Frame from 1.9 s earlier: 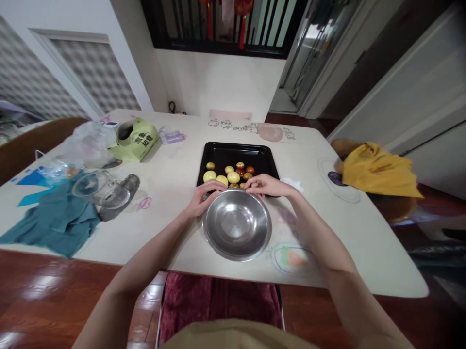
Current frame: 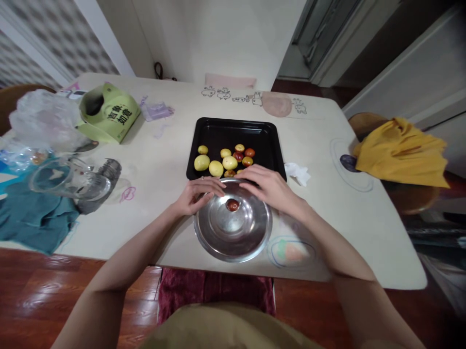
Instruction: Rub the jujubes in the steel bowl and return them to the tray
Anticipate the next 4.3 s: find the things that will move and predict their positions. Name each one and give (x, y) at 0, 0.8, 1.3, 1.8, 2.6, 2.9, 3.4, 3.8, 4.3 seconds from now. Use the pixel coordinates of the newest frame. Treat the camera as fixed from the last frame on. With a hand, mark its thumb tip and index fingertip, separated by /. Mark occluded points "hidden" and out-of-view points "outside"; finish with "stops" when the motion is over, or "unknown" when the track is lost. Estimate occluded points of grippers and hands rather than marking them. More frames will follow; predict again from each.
yellow-brown jujube: (243, 174) (247, 174) (252, 175) (252, 176) (222, 207) stops
right hand: (240, 185)/(232, 182) (250, 179)/(242, 172) (253, 178)/(246, 175) (256, 178)/(244, 176) (226, 211)/(218, 210) (228, 208)/(220, 207) (230, 197)/(224, 190) (252, 169)/(239, 161) (249, 174)/(245, 169)

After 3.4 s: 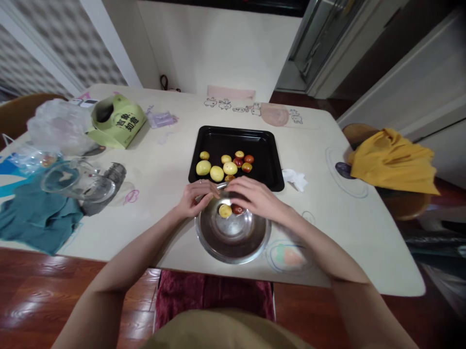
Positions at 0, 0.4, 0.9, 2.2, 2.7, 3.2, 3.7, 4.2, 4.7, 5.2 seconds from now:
yellow-green jujube: (247, 167) (248, 171) (250, 175) hidden (223, 227) stops
red-brown jujube: (249, 159) (249, 159) (249, 159) (249, 159) (249, 159) (251, 162) (253, 163) (256, 170) (244, 185) (238, 224)
right hand: (230, 201)/(224, 194) (251, 174)/(239, 166) (248, 179)/(244, 174) (228, 229)/(217, 234) (233, 198)/(226, 194) (251, 174)/(242, 160) (256, 171)/(247, 165) (253, 175)/(247, 167) (240, 192)/(234, 186) (244, 225)/(234, 230)

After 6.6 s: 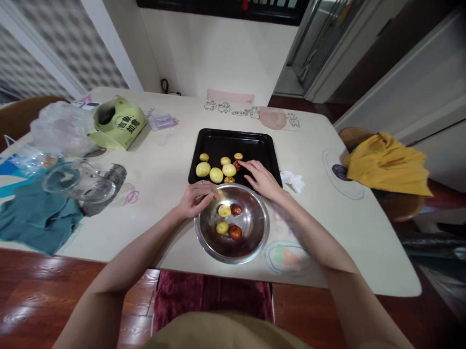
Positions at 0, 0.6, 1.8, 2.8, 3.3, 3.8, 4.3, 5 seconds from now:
dark red jujube with yellow patch: (237, 165) (241, 169) (244, 224) stops
mottled yellow-brown jujube: (229, 180) (229, 180) (229, 180) (229, 180) (229, 180) (229, 180) (235, 179) (220, 208)
left hand: (215, 196)/(220, 202) (214, 196)/(219, 202) (215, 196)/(219, 202) (212, 193)/(220, 197) (220, 180)/(229, 178) (231, 182)/(241, 183) (235, 184)/(243, 182) (222, 218)/(231, 203)
right hand: (246, 175)/(237, 162) (244, 176)/(236, 168) (248, 221)/(240, 227) (260, 188)/(249, 187) (253, 192)/(244, 188) (250, 194)/(242, 189) stops

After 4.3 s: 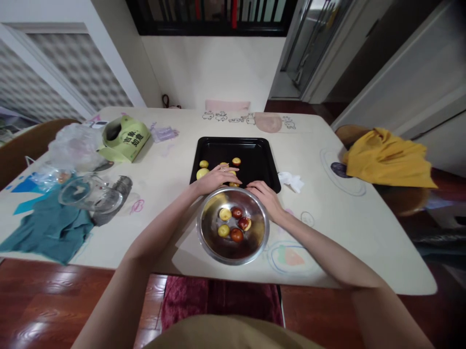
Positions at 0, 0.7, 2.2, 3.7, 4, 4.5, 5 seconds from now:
mottled yellow-brown jujube: (234, 183) (220, 211) (231, 222) stops
yellow and red jujube: (237, 161) (237, 161) (237, 161) (243, 165) (229, 182) hidden hidden
left hand: (234, 188)/(242, 186) (222, 220)/(230, 206) (227, 223)/(238, 220) (218, 206)/(224, 210) (212, 202)/(219, 204) stops
right hand: (249, 197)/(241, 192) (249, 196)/(242, 192) (249, 195)/(241, 192) (243, 171)/(236, 165) (230, 188)/(222, 181) (218, 226)/(210, 221) (221, 218)/(217, 219)

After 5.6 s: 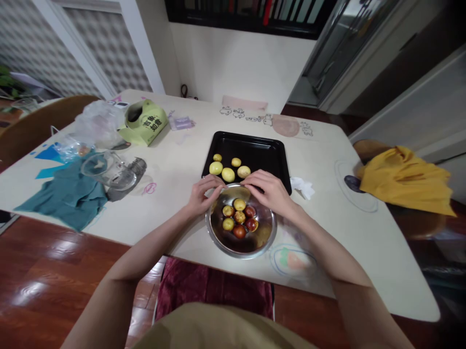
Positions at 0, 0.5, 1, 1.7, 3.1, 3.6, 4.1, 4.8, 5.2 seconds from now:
small yellow jujube: (218, 158) (218, 158) (218, 158) (215, 157) (221, 216) (223, 222) stops
small yellow jujube: (236, 162) (236, 162) (236, 162) (236, 162) (236, 162) (236, 162) (236, 162) (241, 161) (254, 158)
left hand: (223, 188)/(228, 191) (213, 170)/(216, 166) (218, 157)/(221, 153) (219, 160)/(219, 153) (225, 219)/(226, 220) (231, 221)/(231, 222) (235, 208)/(231, 213) (233, 204)/(231, 213) (231, 202)/(229, 211)
right hand: (245, 186)/(239, 188) (276, 192)/(263, 195) (274, 192)/(261, 194) (274, 192)/(261, 195) (274, 193)/(261, 195) (274, 193)/(261, 195) (259, 174)/(253, 174) (240, 165)/(234, 162) (249, 164)/(247, 158)

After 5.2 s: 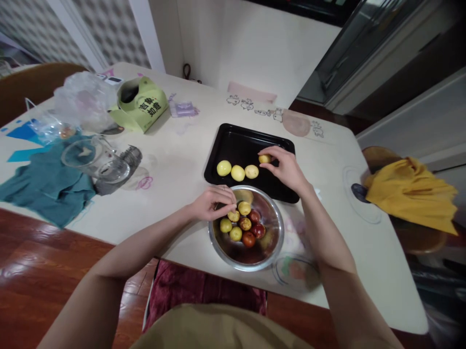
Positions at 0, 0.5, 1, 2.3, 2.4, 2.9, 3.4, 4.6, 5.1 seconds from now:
small yellow jujube: (264, 159) (240, 204) stops
large pale yellow fruit: (251, 172) (251, 172) (251, 172) (251, 172) (251, 172) (254, 177) (263, 174) (245, 215) (245, 216)
right hand: (257, 165)/(256, 158) (238, 210)/(232, 205) (239, 209)/(233, 209) (258, 180)/(248, 165) (256, 182)/(247, 166) (253, 184)/(250, 174) (261, 181)/(258, 171) (246, 221)/(238, 205) (239, 177)/(234, 166)

